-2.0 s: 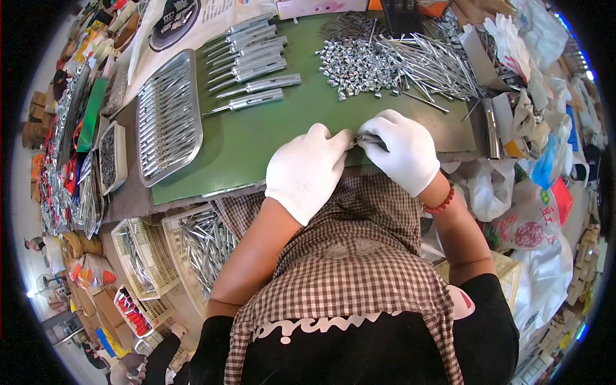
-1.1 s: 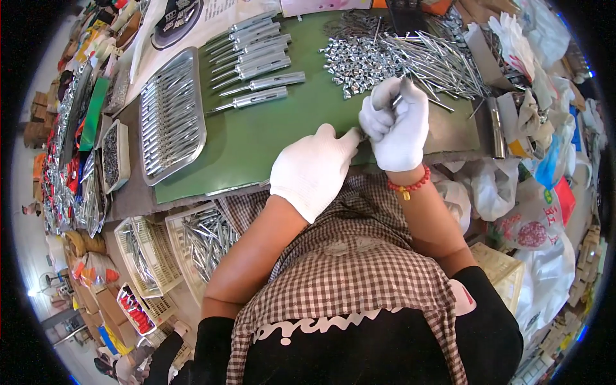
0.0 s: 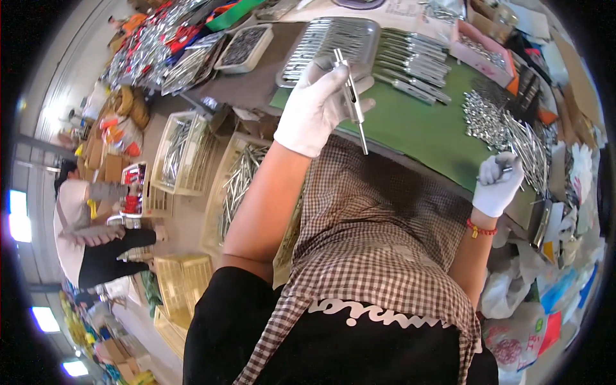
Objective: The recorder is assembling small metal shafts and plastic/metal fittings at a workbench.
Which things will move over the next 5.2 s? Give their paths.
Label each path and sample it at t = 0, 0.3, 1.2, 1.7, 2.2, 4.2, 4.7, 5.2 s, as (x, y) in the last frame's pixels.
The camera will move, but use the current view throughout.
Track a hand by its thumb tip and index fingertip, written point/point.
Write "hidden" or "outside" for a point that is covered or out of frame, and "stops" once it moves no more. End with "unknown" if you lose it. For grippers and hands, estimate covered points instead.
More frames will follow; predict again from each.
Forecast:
slotted silver metal shaft assembly: (408, 89) (408, 89) (414, 92) (444, 155) (446, 163) (431, 163) (445, 169) (428, 168)
short metal rod tool: (506, 170) (509, 165) (499, 165) (487, 167) (483, 172) (502, 126) (482, 177) (464, 181)
left hand: (338, 67)/(344, 60) (236, 131)/(234, 127) (421, 100)/(420, 91) (447, 166)/(454, 154) (445, 177)/(453, 162) (450, 176)/(455, 171) (454, 176)/(455, 173) (446, 171)/(451, 166)
right hand: (520, 157)/(502, 161) (520, 151)/(503, 153) (489, 162)/(480, 154) (483, 165)/(470, 159) (475, 170)/(464, 171) (502, 127)/(501, 115) (478, 180)/(481, 170) (463, 180)/(465, 170)

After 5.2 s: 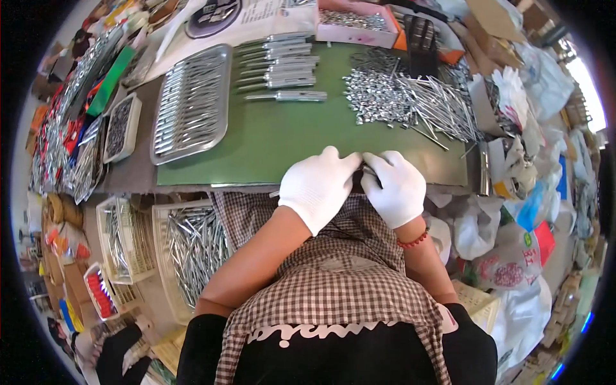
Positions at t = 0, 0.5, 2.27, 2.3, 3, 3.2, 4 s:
slotted silver metal shaft assembly: (325, 180) (339, 173) (336, 174) (336, 174) (318, 181) (329, 170) hidden
short metal rod tool: (372, 172) (401, 127) (378, 161) (379, 158) (396, 148) (411, 142) (396, 137)
left hand: (347, 173)/(352, 163) (345, 173)/(351, 165) (347, 176)/(352, 164) (347, 176)/(352, 163) (349, 172)/(345, 169) (353, 167)/(347, 166) (306, 99)/(306, 89)
right hand: (370, 171)/(368, 161) (395, 130)/(403, 128) (374, 160)/(371, 147) (377, 153)/(373, 142) (405, 127)/(381, 149) (425, 124)/(402, 144) (385, 135)/(369, 127)

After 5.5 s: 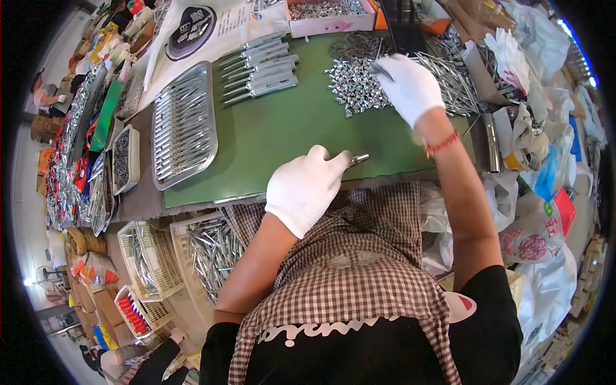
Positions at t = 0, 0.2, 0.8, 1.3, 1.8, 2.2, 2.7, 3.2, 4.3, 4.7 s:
slotted silver metal shaft assembly: (327, 170) (328, 169) (328, 170) (330, 165) (329, 148) (330, 153) (335, 135) stops
short metal rod tool: (381, 71) (362, 59) (355, 57) (384, 96) (380, 115) (382, 122) (382, 112) (386, 84) (394, 85) (383, 57)
left hand: (335, 172)/(341, 160) (337, 170)/(342, 158) (337, 169)/(343, 157) (341, 162)/(347, 150) (353, 147)/(359, 137) (352, 149)/(358, 139) (358, 121)/(356, 113) (360, 85)/(356, 85) (356, 93)/(354, 87) (351, 95)/(356, 89)
right hand: (379, 74)/(376, 71) (365, 58)/(360, 55) (361, 56)/(353, 52) (372, 106)/(372, 97) (371, 123)/(368, 109) (373, 126)/(375, 120) (372, 117)/(376, 110) (373, 90)/(376, 86) (388, 88)/(390, 83) (381, 59)/(380, 54)

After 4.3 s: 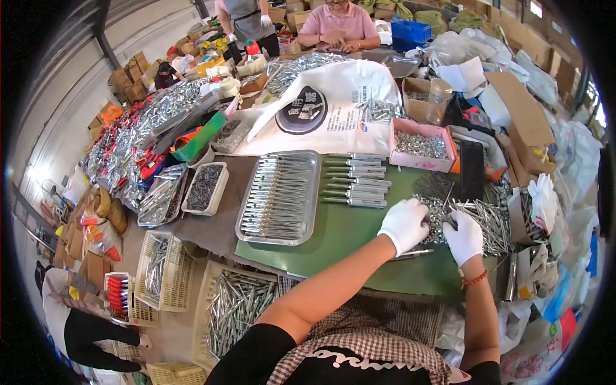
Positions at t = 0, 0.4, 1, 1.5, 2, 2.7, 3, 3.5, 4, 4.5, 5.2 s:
short metal rod tool: (451, 221) (450, 197) (432, 185) (448, 209) (449, 212) (452, 212) (452, 210) (448, 209) (447, 221) (438, 184) (443, 204)
left hand: (423, 222)/(423, 216) (418, 223)/(423, 219) (413, 194)/(415, 188) (435, 212)/(429, 205) (438, 217)/(432, 212) (436, 212)/(434, 207) (437, 213)/(436, 207) (430, 210)/(428, 206) (426, 231)/(423, 224) (408, 200)/(406, 197) (429, 207)/(430, 200)
right hand: (446, 223)/(449, 219) (449, 199)/(449, 194) (432, 192)/(436, 186) (442, 212)/(441, 209) (442, 217)/(442, 211) (445, 217)/(445, 214) (446, 214)/(445, 209) (439, 211)/(439, 211) (443, 224)/(445, 218) (437, 192)/(439, 186) (436, 210)/(437, 202)

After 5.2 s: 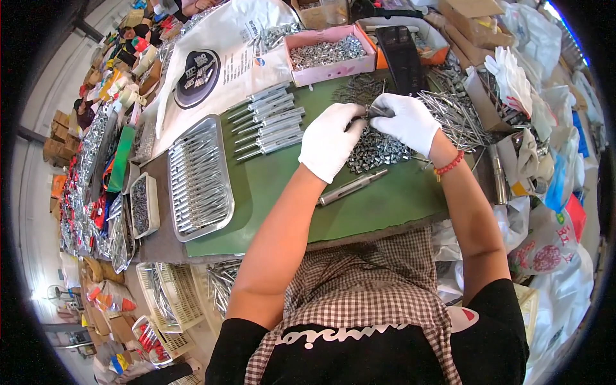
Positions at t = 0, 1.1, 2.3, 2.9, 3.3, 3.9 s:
short metal rod tool: (381, 112) (385, 113) (399, 127) (398, 139) (406, 140) (411, 138)
left hand: (362, 123)/(362, 113) (357, 120)/(353, 118) (380, 138)/(378, 129) (381, 148)/(374, 144) (383, 137)/(376, 136) (365, 166)/(363, 161)
right hand: (374, 122)/(375, 112) (378, 117)/(379, 109) (389, 133)/(392, 125) (396, 145)/(396, 138) (395, 146)/(395, 140) (407, 139)/(406, 131)

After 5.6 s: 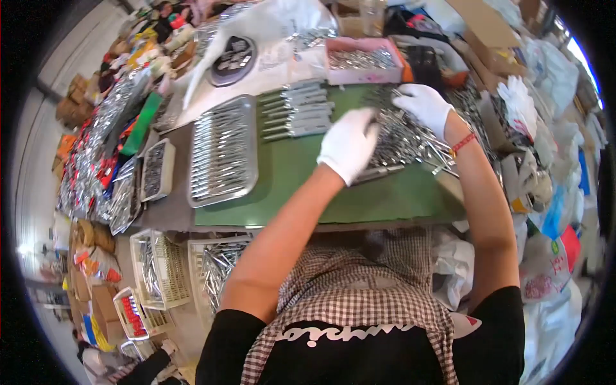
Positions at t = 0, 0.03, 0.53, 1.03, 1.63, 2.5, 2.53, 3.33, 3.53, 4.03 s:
short metal rod tool: (400, 94) (401, 96) (410, 105) (409, 101) (407, 106) (410, 109) (410, 110) (415, 135) (402, 119) (412, 101)
left hand: (380, 133)/(378, 124) (382, 125)/(380, 115) (394, 113)/(395, 107) (392, 104)/(394, 102) (385, 98)/(385, 100) (388, 120)/(383, 110) (389, 119)/(383, 109) (383, 153)/(381, 147) (385, 152)/(384, 145) (394, 115)/(392, 104)
right hand: (401, 103)/(403, 101) (399, 104)/(399, 104) (400, 110)/(402, 111) (399, 108)/(400, 111) (397, 112)/(399, 105) (404, 110)/(408, 107) (404, 111)/(409, 109) (412, 138)/(412, 133) (403, 122)/(400, 116) (401, 110)/(398, 102)

